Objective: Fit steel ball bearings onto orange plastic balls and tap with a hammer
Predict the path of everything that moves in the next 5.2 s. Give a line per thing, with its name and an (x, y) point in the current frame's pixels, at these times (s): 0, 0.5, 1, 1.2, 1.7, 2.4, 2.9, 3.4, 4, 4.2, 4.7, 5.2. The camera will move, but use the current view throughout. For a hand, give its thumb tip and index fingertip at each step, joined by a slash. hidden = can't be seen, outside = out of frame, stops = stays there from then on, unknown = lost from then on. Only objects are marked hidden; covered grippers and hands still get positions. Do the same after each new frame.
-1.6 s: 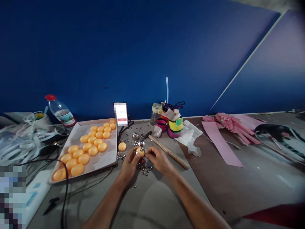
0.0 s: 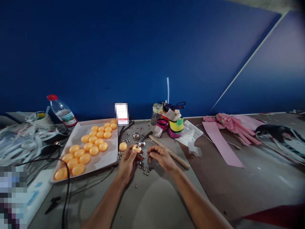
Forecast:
orange plastic ball with steel bearings: (137, 149) (140, 150) (141, 152) (142, 152) (143, 153) (143, 152) (134, 149) (127, 148) (125, 150) (124, 150) (125, 147) (123, 150)
wooden-handled hammer: (167, 149) (167, 149) (167, 149) (167, 149) (167, 149) (167, 149) (166, 149) (160, 143) (150, 152) (148, 153) (154, 151) (149, 154)
left hand: (136, 150)/(136, 146) (139, 152)/(139, 148) (140, 153)/(141, 149) (141, 154)/(141, 149) (143, 155)/(143, 150) (143, 154)/(142, 149) (132, 148)/(135, 149) (126, 147)/(131, 149) (122, 145)/(127, 148) stops
right hand: (149, 154)/(148, 153) (150, 151)/(152, 152) (149, 154)/(151, 152) (148, 153)/(149, 152) (147, 155)/(148, 155) (151, 151)/(151, 152) (163, 148)/(161, 143) (158, 146)/(159, 150) (151, 154)/(151, 157) stops

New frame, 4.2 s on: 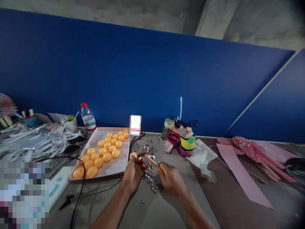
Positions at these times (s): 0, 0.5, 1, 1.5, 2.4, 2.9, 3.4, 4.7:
orange plastic ball with steel bearings: (136, 159) (137, 157) (135, 159) (137, 157) (140, 159) (141, 160) (142, 159) (151, 163)
wooden-handled hammer: (159, 167) (165, 166) (159, 168) (170, 158) (173, 168) stops
left hand: (134, 154)/(139, 158) (134, 154)/(139, 159) (134, 154)/(138, 158) (135, 155)/(139, 158) (138, 156)/(142, 158) (140, 157)/(143, 159) (140, 157)/(144, 159) (152, 167)/(149, 161)
right hand: (161, 168)/(160, 172) (162, 168)/(161, 172) (161, 169)/(160, 173) (169, 161)/(168, 161) (162, 164)/(157, 157) (161, 165)/(158, 167) (161, 164)/(158, 165) (156, 168)/(156, 168)

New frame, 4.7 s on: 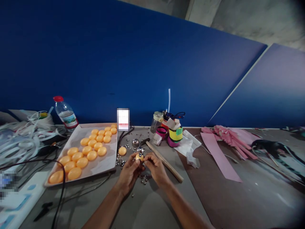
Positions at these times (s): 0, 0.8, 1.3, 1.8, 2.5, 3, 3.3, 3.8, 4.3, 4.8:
orange plastic ball with steel bearings: (140, 157) (133, 154) (133, 154) (135, 157) (138, 157) (139, 158) (139, 157) (140, 158) (131, 153) (133, 154)
left hand: (140, 161)/(138, 155) (133, 155)/(135, 154) (130, 154)/(133, 154) (133, 155)/(136, 156) (134, 155)/(139, 153) (138, 158)/(142, 160) (139, 159)/(142, 158) (139, 158)/(142, 159) (127, 152)/(133, 154) (129, 153)/(135, 154)
right hand: (145, 162)/(145, 161) (150, 158)/(147, 157) (144, 164)/(142, 167) (147, 160)/(149, 161) (147, 160)/(148, 160) (145, 161)/(146, 162) (145, 162)/(147, 161) (147, 158)/(148, 160) unknown

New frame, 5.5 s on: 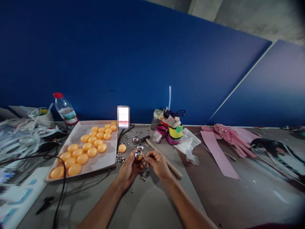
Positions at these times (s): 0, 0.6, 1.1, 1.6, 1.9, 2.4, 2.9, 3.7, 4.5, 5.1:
orange plastic ball with steel bearings: (138, 155) (139, 156) (139, 156) (133, 151) (131, 150) (132, 150) (137, 152) (140, 156) (134, 151) (138, 154)
left hand: (135, 152)/(141, 154) (137, 154)/(142, 153) (138, 155)/(142, 153) (129, 150)/(135, 151) (127, 149)/(132, 150) (131, 150)/(133, 150) (136, 154)/(138, 150) (142, 157)/(142, 153) (132, 151)/(134, 151) (136, 153)/(139, 153)
right hand: (146, 158)/(147, 158) (143, 159)/(144, 160) (144, 158)/(146, 158) (150, 157)/(148, 156) (150, 161)/(143, 160) (148, 156)/(146, 158) (146, 157)/(147, 155) (144, 159)/(146, 159) (152, 169)/(147, 170) (145, 159)/(145, 160)

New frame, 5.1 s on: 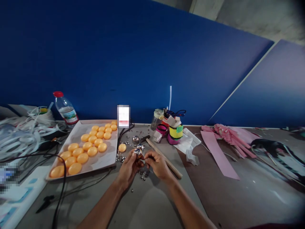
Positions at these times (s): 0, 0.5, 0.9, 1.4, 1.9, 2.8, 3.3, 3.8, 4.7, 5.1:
orange plastic ball with steel bearings: (138, 153) (139, 154) (139, 154) (137, 152) (132, 150) (129, 149) (128, 151) (128, 150) (128, 150) (130, 153)
wooden-handled hammer: (163, 156) (163, 156) (163, 156) (162, 156) (160, 152) (158, 154) (151, 155) (151, 155) (159, 151) (163, 152)
left hand: (136, 153)/(139, 152) (138, 154)/(140, 153) (138, 154)/(140, 154) (133, 152)/(138, 154) (128, 149)/(134, 153) (126, 149)/(129, 149) (130, 150)/(130, 146) (131, 151)/(127, 143) (130, 151)/(129, 144) (132, 151)/(132, 149)
right hand: (145, 159)/(145, 160) (143, 160)/(142, 161) (143, 159)/(143, 161) (154, 150)/(153, 151) (160, 151)/(158, 150) (155, 155)/(155, 159) (153, 156)/(153, 161) (153, 156)/(154, 161) (157, 150)/(155, 147) (161, 151)/(160, 147)

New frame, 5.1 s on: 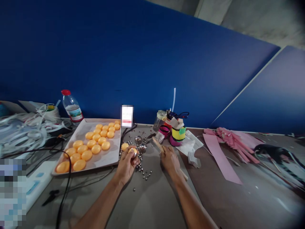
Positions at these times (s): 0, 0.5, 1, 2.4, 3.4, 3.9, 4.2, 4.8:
orange plastic ball with steel bearings: (133, 152) (134, 154) (137, 153) (142, 154) (141, 154) (138, 151) (136, 151) (134, 149)
left hand: (135, 150)/(135, 148) (135, 151)/(136, 149) (137, 153)/(139, 147) (140, 154)/(142, 152) (144, 157)/(142, 154) (135, 149)/(137, 144) (137, 151)/(137, 145) (134, 149)/(135, 145)
right hand: (164, 152)/(162, 148) (158, 158)/(153, 156) (155, 169)/(150, 170) (147, 159)/(146, 159) (146, 159)/(147, 159) (154, 156)/(151, 155) (152, 159)/(146, 157) (144, 160)/(140, 160)

